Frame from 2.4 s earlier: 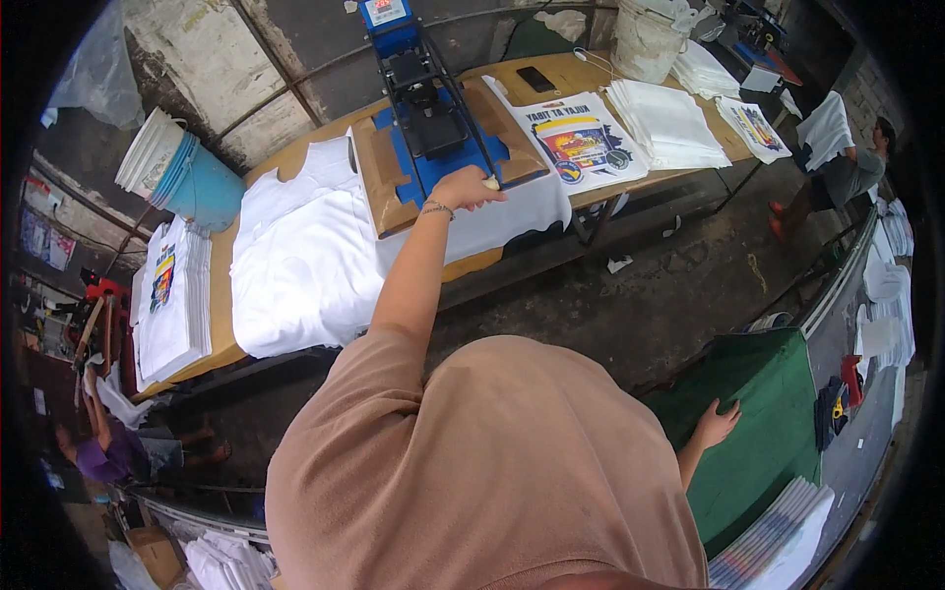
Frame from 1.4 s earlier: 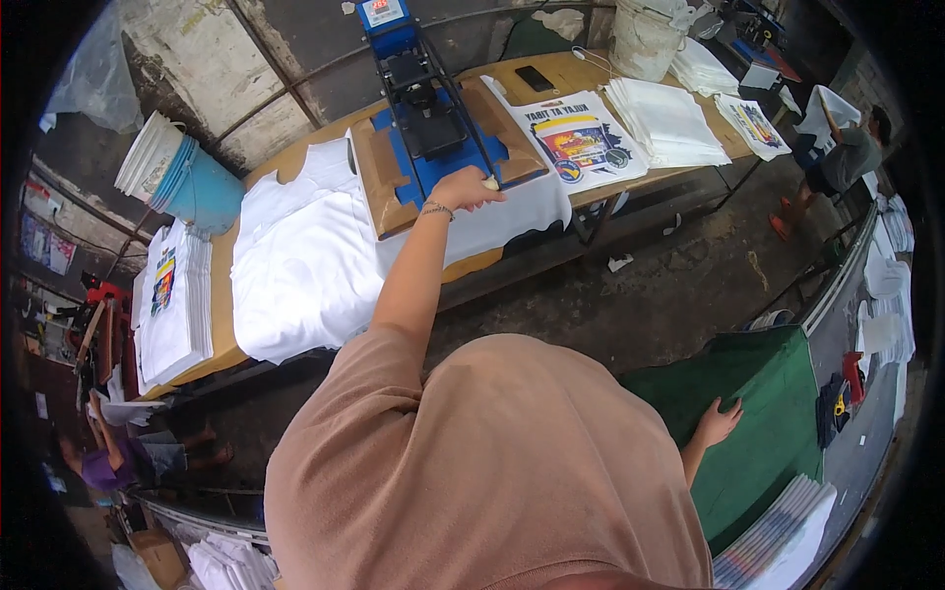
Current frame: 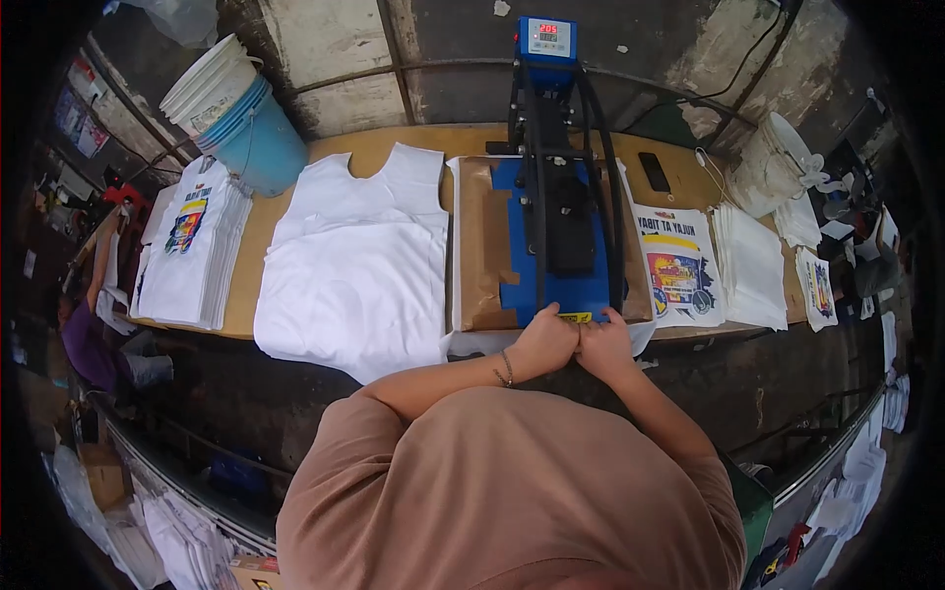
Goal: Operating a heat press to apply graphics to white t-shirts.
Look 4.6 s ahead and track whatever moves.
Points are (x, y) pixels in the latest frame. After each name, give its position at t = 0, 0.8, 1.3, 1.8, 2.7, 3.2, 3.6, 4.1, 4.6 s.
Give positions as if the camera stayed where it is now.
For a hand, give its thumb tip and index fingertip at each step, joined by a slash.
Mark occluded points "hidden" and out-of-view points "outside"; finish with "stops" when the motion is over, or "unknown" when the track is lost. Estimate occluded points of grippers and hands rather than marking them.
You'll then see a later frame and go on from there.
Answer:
blue heat press lid with handle: (554, 236) (560, 237) (561, 238) (576, 237) (574, 179) stops
white sleeveless shirt with graphic: (480, 342) (480, 342) (480, 342) (480, 342) (480, 342) (480, 342) (480, 342) (480, 342) (533, 256)
white transfer paper sheet: hidden hidden hidden hidden (554, 275) (714, 240) (740, 269) (743, 264) (758, 274)
left hand: (565, 346)/(560, 343) (564, 348)/(557, 342) (560, 349)/(552, 342) (582, 345)/(577, 337) (431, 342)/(421, 322) (658, 357)/(651, 342) (670, 375)/(671, 357) (573, 399)/(559, 395) (416, 316)/(430, 316)
right hand: (578, 344)/(582, 335) (579, 345)/(581, 339) (579, 348)/(579, 344) (610, 340)/(616, 328) (608, 290)/(626, 283) (757, 286)/(761, 281) (769, 303)/(772, 300) (770, 307)/(773, 319) (645, 303)/(623, 305)

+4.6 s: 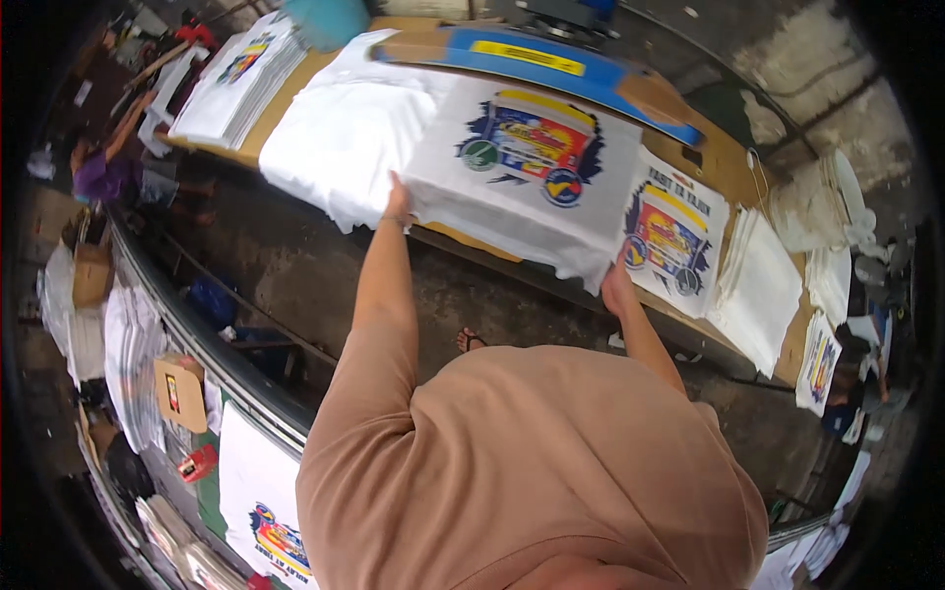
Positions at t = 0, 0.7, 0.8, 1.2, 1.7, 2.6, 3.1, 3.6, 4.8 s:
white sleeveless shirt with graphic: (524, 155) (230, 335) (211, 382) (222, 480) (268, 549) (265, 566) (268, 541) (258, 526) (168, 376)
plain white sleeveless shirt: (347, 140) (347, 140) (347, 140) hidden hidden hidden hidden hidden (375, 157)
left hand: (395, 171)/(412, 180) (201, 458)/(198, 437) (221, 522)/(209, 499) outside outside outside (399, 534)/(402, 544) (418, 520)/(418, 532) (255, 233)/(256, 229)
right hand: (622, 247)/(601, 244) (348, 104)/(314, 130) (260, 134)/(241, 166) (109, 329)/(111, 337) (141, 527)/(147, 529) (187, 478)/(194, 474) (238, 417)/(238, 418) (237, 399)/(232, 407) (473, 114)/(480, 111)

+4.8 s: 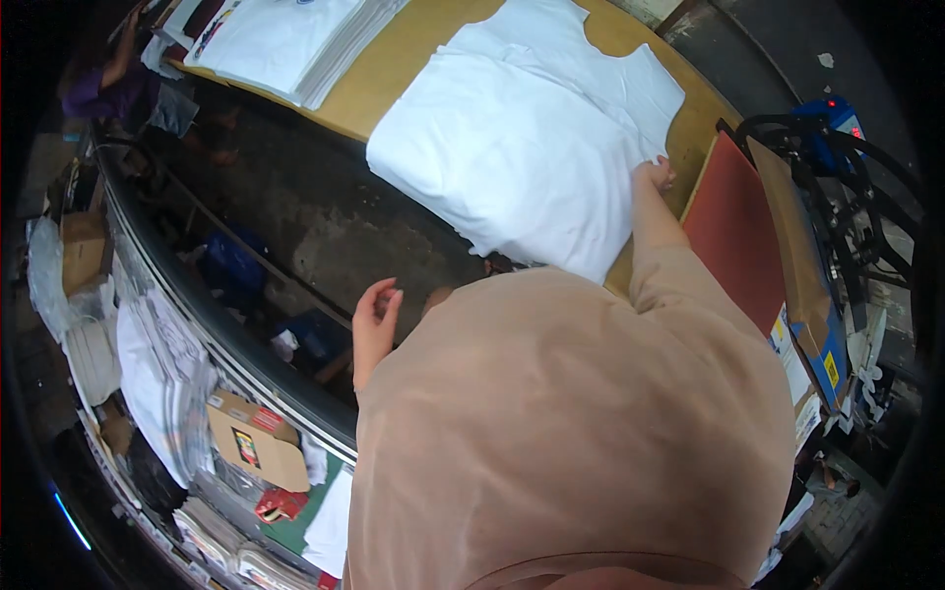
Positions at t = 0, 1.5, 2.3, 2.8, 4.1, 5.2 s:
plain white sleeveless shirt: (517, 162) (650, 359) (706, 299) (681, 284) (706, 306) (672, 268)
left hand: (398, 294)/(393, 282) (571, 200)/(565, 187) (651, 176)/(639, 164) (595, 215)/(585, 223) (645, 236)/(646, 230) (644, 89)/(639, 84)
right hand: (649, 161)/(655, 160) (737, 452)/(739, 454) (797, 350)/(800, 349) (745, 350)/(740, 355) (759, 358)/(753, 353) (798, 280)/(791, 265)

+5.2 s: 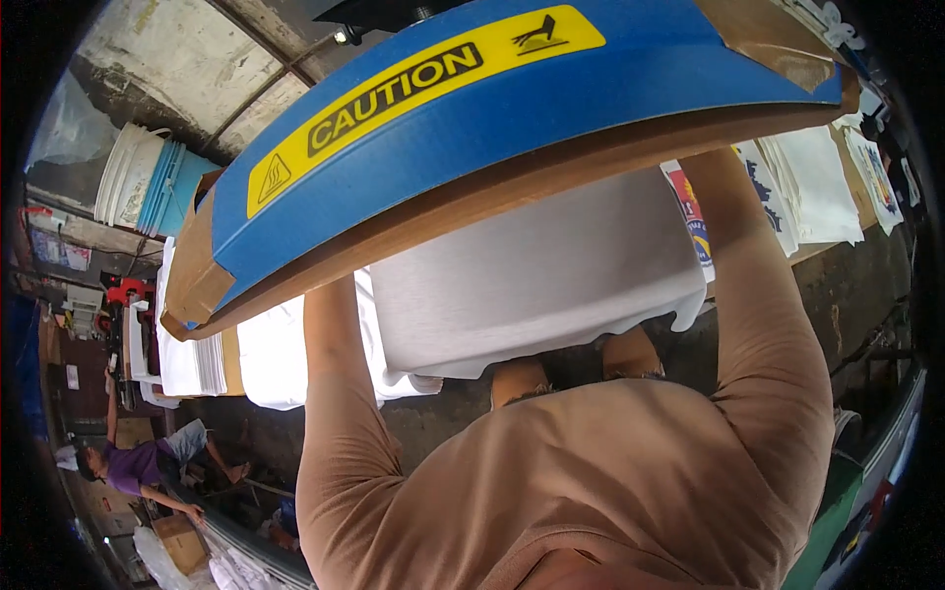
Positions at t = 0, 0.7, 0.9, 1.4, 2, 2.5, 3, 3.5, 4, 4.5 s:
plain white sleeveless shirt: (532, 258) (538, 268) (541, 272) (513, 245) (543, 303) stops
graphic transfer paper sheet: (760, 199) (760, 199) (760, 199) (755, 183) (792, 205) (510, 233) (487, 249) (508, 214) (509, 213) (524, 212)
left hand: (329, 182)/(335, 178) (377, 276)/(395, 266) (381, 331)/(399, 323) (381, 364)/(393, 357) (480, 382)/(501, 391) (404, 398)/(433, 398) (440, 307)/(420, 277) (449, 269)/(433, 234) (449, 273)/(431, 238) (377, 266)/(399, 270)
right hand: (625, 79)/(612, 81) (679, 204)/(653, 212) (686, 243)/(672, 248) (742, 233)/(749, 233) (773, 183)/(772, 174) (458, 302)/(454, 286) (578, 232)/(569, 193) (611, 226)/(604, 184) (610, 230)/(604, 187) (662, 187)/(645, 185)

